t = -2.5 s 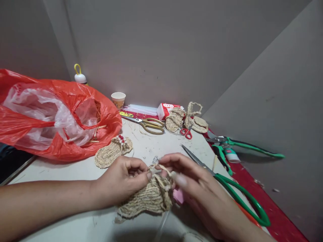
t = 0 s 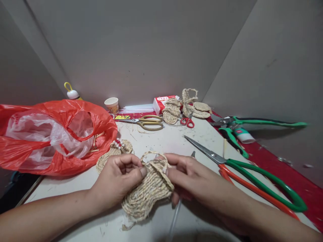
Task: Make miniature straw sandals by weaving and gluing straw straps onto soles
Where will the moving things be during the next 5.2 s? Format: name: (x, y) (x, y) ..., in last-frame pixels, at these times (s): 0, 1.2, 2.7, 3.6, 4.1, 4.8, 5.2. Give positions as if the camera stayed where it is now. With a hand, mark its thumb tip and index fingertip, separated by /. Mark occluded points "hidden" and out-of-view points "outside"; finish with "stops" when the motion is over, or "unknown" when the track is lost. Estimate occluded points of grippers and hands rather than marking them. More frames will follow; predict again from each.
plain woven straw sandal: (148, 189) (151, 197) (140, 172) (142, 173) (154, 178) (157, 188) (158, 189)
left hand: (150, 173)/(143, 176) (151, 174)/(144, 181) (136, 163)/(139, 166) (136, 157)/(136, 145) (144, 171)/(139, 152) (147, 169)/(144, 161) (149, 173)/(147, 160)
right hand: (155, 171)/(151, 176) (155, 188)/(153, 185) unknown

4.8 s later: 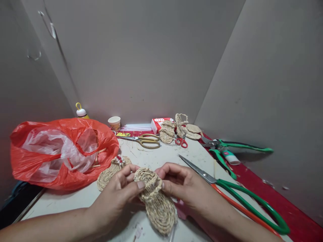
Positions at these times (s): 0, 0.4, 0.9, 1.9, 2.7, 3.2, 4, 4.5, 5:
plain woven straw sandal: (155, 200) (156, 201) (155, 206) (147, 178) (133, 183) (134, 188) (154, 177) (150, 183) (152, 181)
straw sandal with red and white beads: (113, 172) (113, 172) (113, 172) (113, 172) (113, 172) (113, 172) (113, 172) (113, 181) (117, 176)
left hand: (147, 182)/(144, 175) (149, 186)/(147, 174) (151, 184)/(152, 176) (138, 179)/(137, 165) (128, 176)/(134, 166) (132, 177)/(139, 168) (113, 144)/(115, 142) (112, 169)/(118, 163) (118, 165)/(122, 164)
right hand: (157, 181)/(159, 182) (155, 185)/(160, 177) (154, 189)/(155, 180) (151, 166)/(154, 160) (139, 176)/(138, 173) (138, 184)/(143, 175) (162, 171)/(172, 162) (158, 174)/(167, 166) (162, 173)/(169, 165)

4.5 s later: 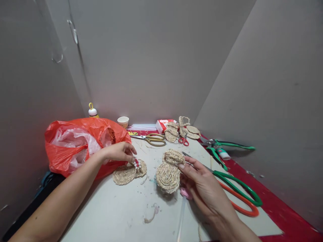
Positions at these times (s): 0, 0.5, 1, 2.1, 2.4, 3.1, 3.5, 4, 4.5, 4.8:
plain woven straw sandal: (170, 171) (172, 170) (176, 172) (180, 178) (180, 177) (180, 173) (178, 171) (169, 177) (170, 180) (170, 184)
straw sandal with red and white beads: (130, 173) (133, 169) (140, 147) (150, 154) (154, 156) (142, 144) (137, 163) (133, 161) stops
left hand: (134, 162)/(137, 157) (138, 159)/(141, 158) (138, 141)/(136, 138) (142, 153)/(144, 144) (144, 154)/(150, 145) (133, 146)/(138, 144) (132, 157)/(140, 153) (165, 166)/(161, 164) (162, 165)/(160, 155) (168, 172)/(165, 174)
right hand: (178, 164)/(182, 158) (182, 163)/(184, 158) (187, 162)/(182, 154) (188, 164)/(183, 156) (187, 164)/(183, 156) (191, 161)/(187, 153) (191, 160)/(193, 155) (180, 167)/(187, 165) (176, 170)/(184, 167) (174, 175)/(181, 168)

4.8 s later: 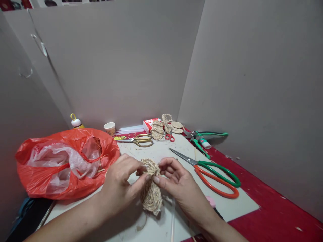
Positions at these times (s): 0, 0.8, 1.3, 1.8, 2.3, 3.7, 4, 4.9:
plain woven straw sandal: (151, 187) (153, 177) (151, 177) (150, 181) (148, 182) (148, 178) (148, 177) (145, 183)
left hand: (148, 175)/(145, 178) (151, 178)/(151, 180) (151, 174)/(151, 179) (149, 173)/(148, 178) (148, 177)/(151, 180) (148, 180)/(150, 185) (147, 180)/(149, 186) (143, 173)/(147, 161)
right hand: (154, 177)/(162, 168) (159, 172)/(165, 163) (156, 172)/(163, 164) (153, 171)/(159, 167) (151, 174)/(158, 169) (152, 176)/(156, 169) (154, 180)/(155, 172) (152, 175)/(159, 167)

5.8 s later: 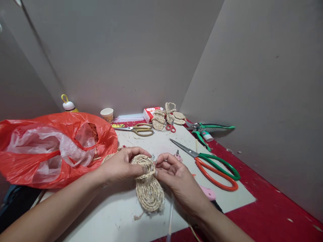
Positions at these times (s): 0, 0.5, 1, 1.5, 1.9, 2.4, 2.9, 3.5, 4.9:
plain woven straw sandal: (147, 182) (145, 175) (148, 173) (148, 177) (149, 180) (149, 182) stops
left hand: (147, 173)/(152, 159) (149, 168)/(148, 159) (149, 170)/(150, 162) (151, 171)/(150, 160) (154, 174)/(152, 165) (150, 181)/(154, 171) (153, 175)/(153, 166) (153, 179)/(153, 169) (157, 176)/(153, 169)
right hand: (152, 170)/(160, 165) (159, 162)/(157, 163) (156, 171)/(156, 173) (157, 171)/(159, 175) (155, 172)/(156, 169) (159, 180)/(160, 175) (157, 175)/(158, 170) (154, 179)/(158, 174) (155, 177)/(161, 173)

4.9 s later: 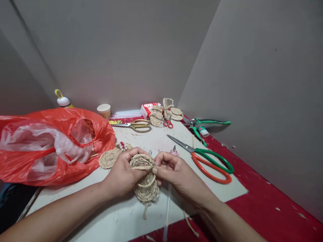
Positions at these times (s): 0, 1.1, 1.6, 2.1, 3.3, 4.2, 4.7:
plain woven straw sandal: (144, 177) (141, 170) (141, 171) (143, 173) (141, 173) stops
left hand: (154, 171)/(150, 164) (148, 167)/(146, 160) (148, 166)/(146, 158) (147, 166)/(147, 163) (150, 168)/(147, 161) (146, 164)/(145, 159) (144, 163)/(144, 160)
right hand: (152, 171)/(158, 168) (154, 168)/(151, 172) (149, 167)/(150, 163) (150, 170)/(152, 167) (149, 168)/(154, 165) (153, 168)/(146, 164) (153, 166)/(150, 168)

